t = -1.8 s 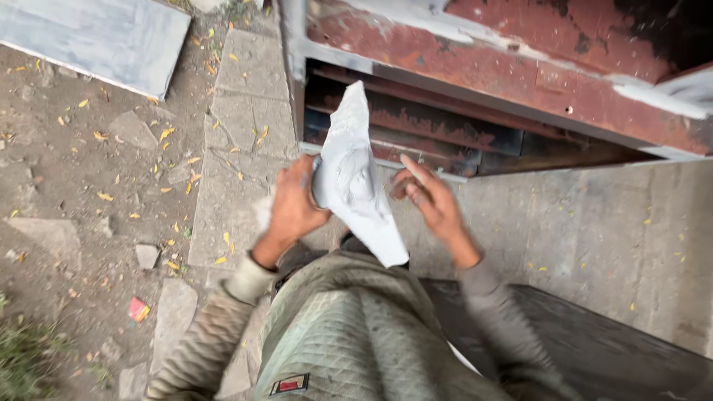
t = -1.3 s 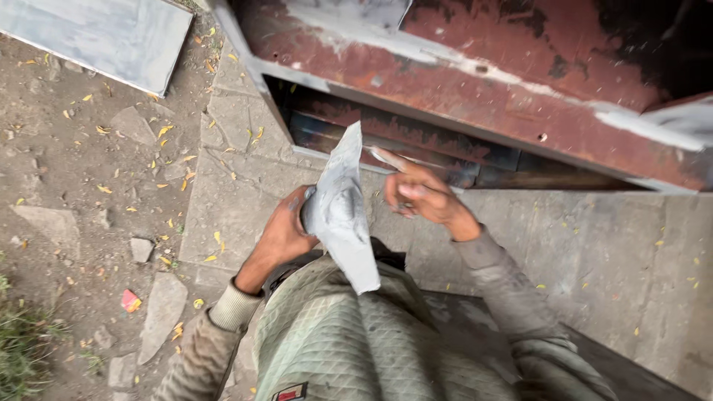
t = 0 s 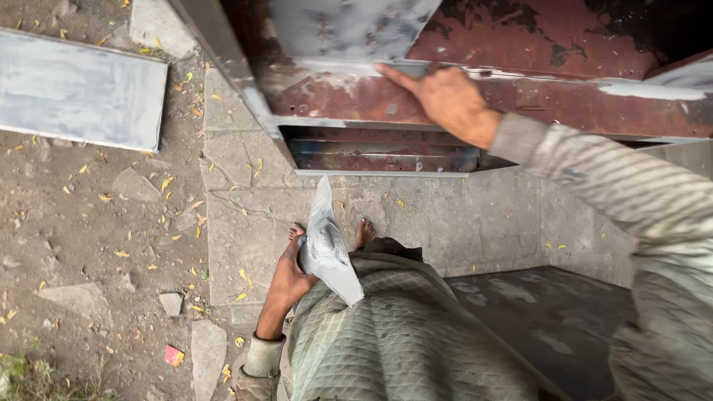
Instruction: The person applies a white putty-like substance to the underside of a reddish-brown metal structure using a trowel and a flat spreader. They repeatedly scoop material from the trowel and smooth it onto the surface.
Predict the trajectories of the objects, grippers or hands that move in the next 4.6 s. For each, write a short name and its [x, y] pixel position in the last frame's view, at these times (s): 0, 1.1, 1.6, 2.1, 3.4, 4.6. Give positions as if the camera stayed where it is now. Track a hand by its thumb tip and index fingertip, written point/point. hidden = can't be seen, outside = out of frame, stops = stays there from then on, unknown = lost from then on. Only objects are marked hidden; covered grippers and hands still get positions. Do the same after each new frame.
wide triangular putty trowel: [326, 245] [339, 229] [341, 235] [356, 229] [341, 226] [311, 233]
T-shaped spreader with wooden handle: hidden [365, 260] [372, 257] [379, 254] hidden [337, 258]
left hand: [322, 272]/[307, 235] [341, 255]/[333, 214] [341, 259]/[331, 221] [357, 250]/[351, 208] [340, 252]/[334, 211] [317, 257]/[306, 218]
right hand: [430, 82]/[385, 60] [415, 151]/[397, 121] [433, 76]/[395, 55] [405, 194]/[374, 162] [433, 160]/[402, 126] [369, 68]/[326, 42]

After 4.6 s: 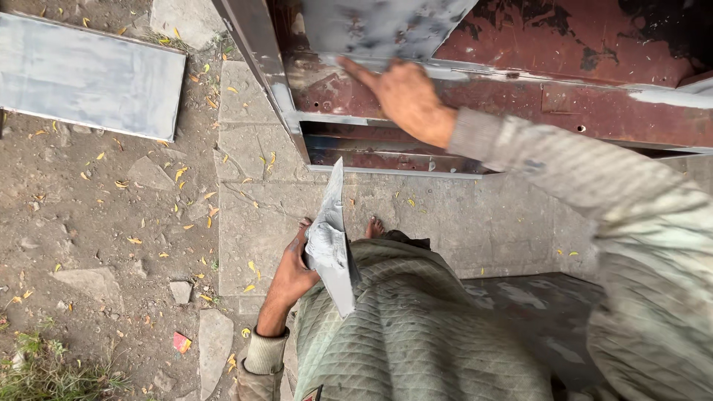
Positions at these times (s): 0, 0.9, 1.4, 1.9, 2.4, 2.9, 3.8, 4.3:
wide triangular putty trowel: [329, 242] [335, 241] [356, 236] [366, 229] [336, 226] [338, 236] [364, 233] [338, 234]
T-shaped spreader with wooden handle: [353, 267] [355, 265] [367, 262] [381, 259] [359, 251] [358, 264] [384, 264] [353, 191]
left hand: [334, 265]/[324, 226] [343, 265]/[338, 228] [359, 262]/[354, 218] [374, 255]/[373, 217] [344, 250]/[334, 210] [345, 260]/[338, 220] [368, 260]/[361, 218] [353, 245]/[319, 221]
right hand: [391, 78]/[349, 53] [381, 89]/[350, 55] [459, 172]/[430, 144] [428, 205]/[406, 173] [388, 100]/[336, 73] [504, 89]/[464, 67] [418, 209]/[391, 175] [350, 224]/[338, 208]

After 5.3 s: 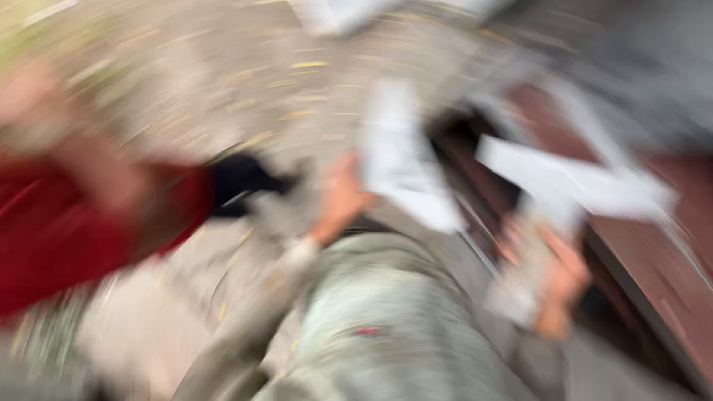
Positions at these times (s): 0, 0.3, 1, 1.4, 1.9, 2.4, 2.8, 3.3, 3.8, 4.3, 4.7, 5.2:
wide triangular putty trowel: [401, 165] [384, 164] [379, 175] [376, 181] [380, 166] [410, 142] [380, 138] [365, 130] [373, 122] [389, 175] [444, 241] [417, 207]
T-shaped spreader with wooden handle: [557, 206] [559, 196] [581, 191] [586, 190] [622, 213] [547, 223] [548, 154] [544, 140] [552, 217] [474, 247] [484, 233] [437, 292]
left hand: [384, 190]/[358, 148] [379, 194]/[371, 155] [368, 201]/[365, 165] [368, 207]/[365, 175] [368, 195]/[361, 154] [402, 168]/[398, 120] [376, 162]/[370, 122] [355, 155]/[351, 115] [357, 146]/[354, 95] [376, 196]/[374, 145] [439, 215]/[460, 205] [429, 180]/[443, 168]
right hand: [541, 228]/[538, 197] [560, 220]/[565, 193] [592, 199]/[585, 191] [598, 196]/[587, 186] [589, 234]/[608, 206] [518, 246]/[540, 211] [547, 162]/[536, 143] [548, 142]/[532, 129] [511, 223]/[535, 199] [461, 261]/[482, 227] [483, 255]/[488, 228] [450, 308]/[432, 274]

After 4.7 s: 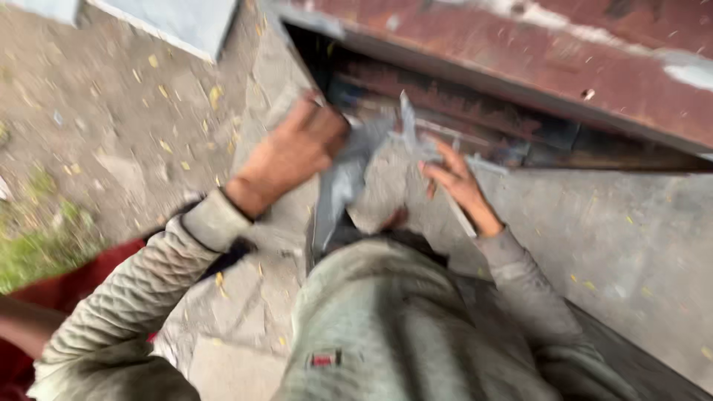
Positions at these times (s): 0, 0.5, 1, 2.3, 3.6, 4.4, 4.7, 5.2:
wide triangular putty trowel: [345, 173] [339, 159] [398, 204] [540, 214] [528, 166] [514, 163] [555, 172] [543, 181]
T-shaped spreader with wooden handle: [421, 150] [390, 231] [511, 220] hidden hidden hidden hidden hidden
left hand: [325, 149]/[339, 129] [333, 126]/[342, 108] [380, 227]/[389, 196] [501, 205]/[536, 169] [513, 171]/[545, 141] [493, 161]/[528, 135] [532, 164]/[570, 136] [528, 188]/[549, 161]
right hand: [429, 174]/[426, 144] [408, 242]/[380, 217] [493, 250]/[512, 204] [588, 244]/[607, 205] [705, 203]/outside [667, 168]/[707, 169] [657, 203]/[692, 171] [621, 217]/[652, 169]

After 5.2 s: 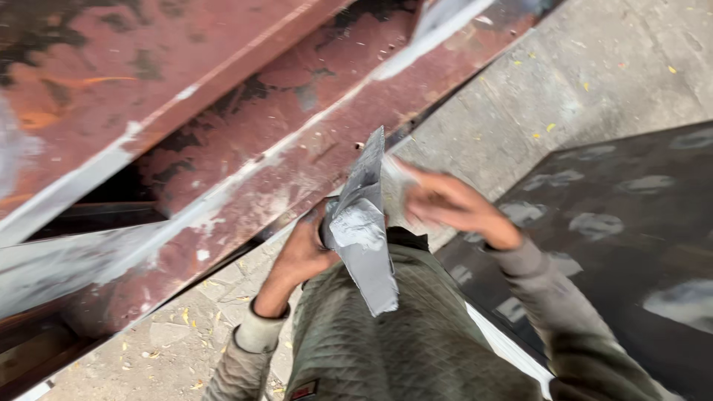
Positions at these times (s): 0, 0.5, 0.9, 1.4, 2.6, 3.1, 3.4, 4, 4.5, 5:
wide triangular putty trowel: [360, 223] [366, 220] [342, 236] [320, 246] [334, 231] [345, 230] [351, 224] [330, 225] [330, 222] [341, 245]
T-shaped spreader with wooden handle: hidden hidden [368, 272] hidden [361, 263] [373, 263] [363, 255] [358, 256] [357, 252] [347, 275]
left hand: [355, 246]/[349, 202] [352, 242]/[343, 194] [340, 256]/[334, 212] [317, 265]/[312, 222] [340, 254]/[334, 214] [348, 252]/[340, 212] [368, 252]/[365, 226] [343, 246]/[333, 210] [337, 246]/[330, 205] [365, 281]/[368, 233]
right hand: [412, 215]/[385, 168] [430, 177]/[400, 169] [464, 44]/[478, 4] [431, 59]/[450, 27] outside [397, 96]/[408, 53] [429, 207]/[390, 169] outside [393, 68]/[419, 33] [466, 254]/[412, 216]

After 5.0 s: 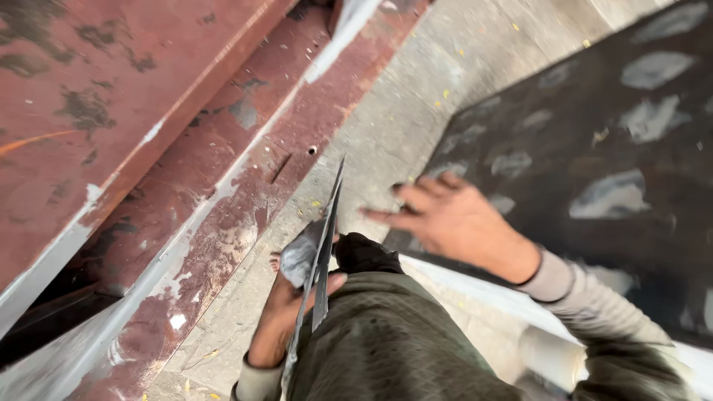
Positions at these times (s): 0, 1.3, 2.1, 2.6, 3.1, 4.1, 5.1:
wide triangular putty trowel: [306, 258] [382, 374] outside outside [478, 398] [477, 356] [448, 327]
T-shaped spreader with wooden handle: [323, 284] [397, 388] outside outside outside [493, 377] [503, 360]
left hand: [342, 282]/[328, 237] outside/[387, 370] outside outside/[458, 397] outside/[467, 389] [459, 367]/[465, 331] [432, 290]/[431, 285]
right hand: [416, 215]/[354, 198] [461, 360]/[437, 363] outside outside outside [494, 381]/[499, 360] [510, 359]/[481, 342]

